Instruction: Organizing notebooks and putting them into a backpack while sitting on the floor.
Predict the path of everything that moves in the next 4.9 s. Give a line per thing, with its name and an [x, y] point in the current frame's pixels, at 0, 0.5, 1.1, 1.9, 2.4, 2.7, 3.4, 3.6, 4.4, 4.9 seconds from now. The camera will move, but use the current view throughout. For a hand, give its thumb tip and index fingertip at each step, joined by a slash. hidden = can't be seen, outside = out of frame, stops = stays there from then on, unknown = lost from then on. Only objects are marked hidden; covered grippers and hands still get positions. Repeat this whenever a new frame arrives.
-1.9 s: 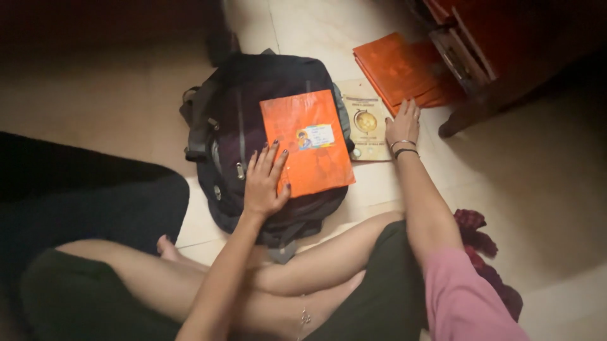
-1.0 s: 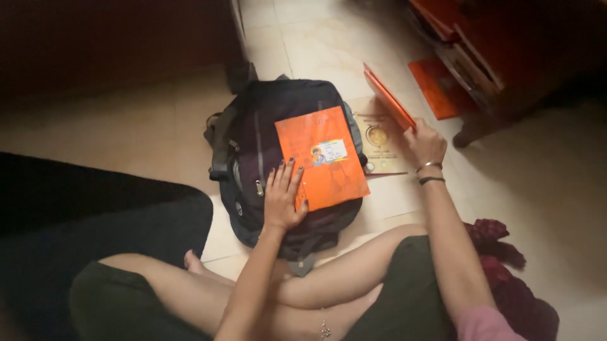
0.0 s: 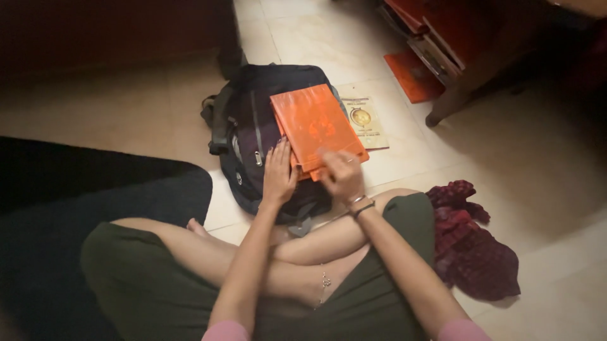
left hand: [299, 163]/[287, 141] [302, 166]/[292, 141] [309, 173]/[287, 142] [308, 172]/[288, 142] [306, 172]/[295, 150] [303, 170]/[297, 151] [304, 173]/[296, 152] [305, 174]/[296, 152] [309, 171]/[289, 142] [310, 170]/[302, 152]
right hand: [318, 174]/[319, 155] [347, 152]/[361, 142] [316, 165]/[314, 155] [313, 171]/[304, 166] [306, 179]/[297, 172] [305, 180]/[295, 174] [304, 179]/[295, 173] [303, 180]/[296, 173] [332, 157]/[355, 139] [295, 175]/[296, 168]

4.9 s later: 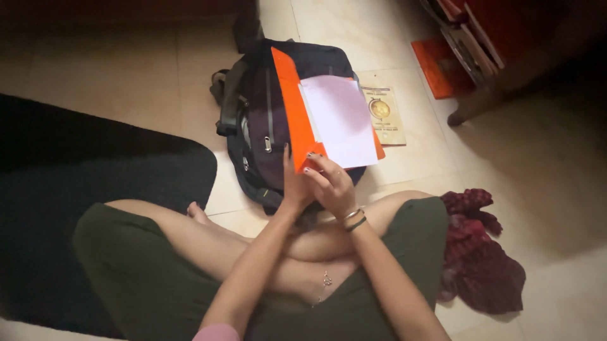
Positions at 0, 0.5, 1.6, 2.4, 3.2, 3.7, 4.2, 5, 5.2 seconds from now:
plain orange notebook: [330, 119] [319, 122] [347, 108] [345, 122] [413, 118] [409, 107] [346, 126] [340, 127] [340, 127]
orange notebook with slanted portrait label: hidden hidden hidden [336, 121] [336, 121] [336, 121] [336, 121] [364, 117] [371, 115]
left hand: [325, 166]/[318, 146] [305, 158]/[308, 156] [337, 161]/[327, 131] [324, 155]/[311, 131] [341, 163]/[331, 132] [336, 169]/[336, 139] [337, 160]/[311, 127] [321, 152]/[306, 129] [322, 133]/[305, 126]
right hand: [309, 173]/[312, 167] [330, 156]/[376, 137] [377, 149]/[387, 135] [373, 146]/[384, 145] [431, 153]/[440, 154] [418, 145]/[424, 141] [384, 143]/[393, 141] [375, 148]/[380, 142] [373, 150]/[376, 144]

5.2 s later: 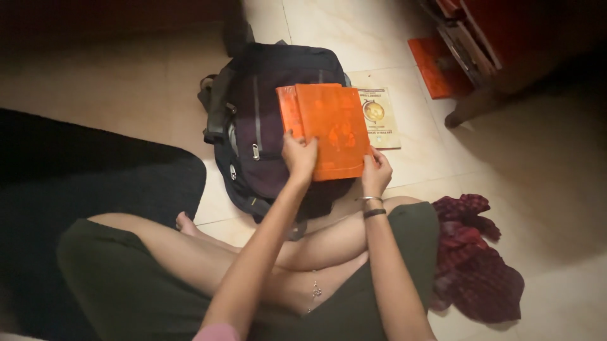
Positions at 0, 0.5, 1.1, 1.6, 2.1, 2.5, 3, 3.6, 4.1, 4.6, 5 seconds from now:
orange notebook with colorful cartoon label: [287, 112] [287, 112] [316, 128] [303, 128] [246, 102] [390, 108] [389, 124] [383, 119] [328, 132] hidden hidden
orange softball notebook: hidden hidden hidden [317, 126] [317, 126] [317, 126] [317, 126] [322, 127] [280, 95] [361, 126] [365, 134]
plain orange notebook: [334, 131] [394, 118] hidden hidden hidden hidden [410, 123] [404, 114] [367, 134] [390, 147] [413, 159]
orange notebook with slanted portrait label: [363, 120] [383, 117] [415, 134] [420, 137] [434, 147] [401, 104] [401, 124] [397, 117] [340, 135] hidden hidden
left hand: [315, 138]/[298, 131] [373, 143]/[362, 139] [313, 148]/[282, 140] [279, 140]/[263, 132] [231, 125]/[219, 105] [375, 152]/[371, 123] [365, 138]/[368, 132] [321, 145]/[284, 122] [257, 107]/[251, 99] [320, 131]/[316, 122] [367, 196]/[374, 183]
right hand: [367, 154]/[370, 148] [391, 143]/[378, 137] [404, 152]/[394, 135] [406, 153]/[398, 137] [406, 150]/[403, 136] [373, 150]/[367, 134] [374, 155]/[374, 138] [375, 156]/[371, 148] [380, 144]/[382, 135] [413, 147]/[383, 127] [408, 152]/[383, 133]

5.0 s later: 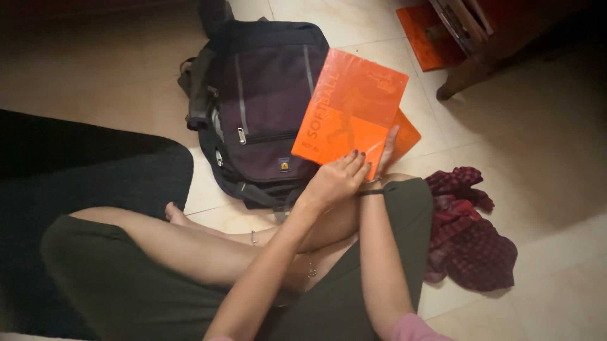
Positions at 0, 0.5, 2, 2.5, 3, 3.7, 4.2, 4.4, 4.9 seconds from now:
orange softball notebook: [351, 112] [344, 113] [362, 109] [362, 110] [361, 115] [275, 119] [283, 122] stops
plain orange notebook: [403, 135] [411, 142] [421, 142] [422, 142] [421, 138] [397, 143] [398, 139] [384, 135] [387, 136]
left hand: [357, 175]/[363, 162] [256, 131]/[256, 127] [276, 105]/[282, 104] [279, 107]/[288, 106] [328, 115]/[323, 105] [256, 123]/[253, 117] [263, 125]/[261, 119] [265, 124]/[262, 118] [264, 125]/[251, 113]
right hand: [397, 128]/[371, 110] [400, 132]/[376, 113] [409, 135]/[383, 116] [410, 135]/[383, 118] [404, 132]/[383, 116] [391, 150]/[412, 166] [393, 147]/[417, 154] [385, 143]/[413, 133] [381, 146]/[407, 152]

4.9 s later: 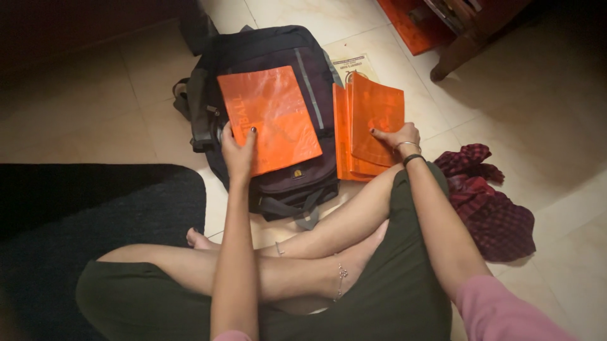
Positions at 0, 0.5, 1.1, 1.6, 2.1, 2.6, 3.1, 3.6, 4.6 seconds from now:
plain orange notebook: [377, 119] [373, 112] [397, 123] [397, 123] [397, 123] [397, 123] [394, 123] [321, 102] [249, 127]
left hand: [252, 129]/[237, 118] [278, 128]/[241, 105] [183, 125]/[116, 134] [285, 135]/[240, 105] [316, 141]/[305, 106] [235, 130]/[176, 124] [287, 144]/[256, 115] [280, 143]/[251, 117] [261, 140]/[236, 126]
right hand: [372, 131]/[399, 132] [382, 116]/[410, 101] [398, 107]/[453, 94] [368, 126]/[409, 106] [348, 130]/[369, 92] [368, 135]/[393, 114] [374, 129]/[379, 121] [330, 115]/[334, 79] [241, 160]/[236, 133]

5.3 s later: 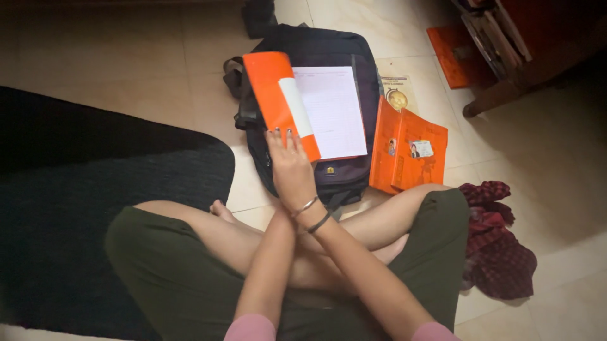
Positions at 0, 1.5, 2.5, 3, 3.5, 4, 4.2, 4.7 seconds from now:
orange notebook with slanted portrait label: [420, 152] [420, 152] [438, 154] [454, 130] [343, 121] [332, 122] stops
left hand: [302, 155]/[273, 134] [308, 131]/[297, 109] [313, 128]/[299, 109] [310, 128]/[297, 108] [296, 135]/[294, 114] [309, 138]/[293, 115] stops
right hand: [279, 159]/[275, 130] [365, 147]/[398, 121] [416, 160]/[416, 147] [454, 153]/[462, 131] [313, 153]/[313, 133] [359, 153]/[373, 133] [387, 163]/[414, 152] [387, 169]/[403, 158]

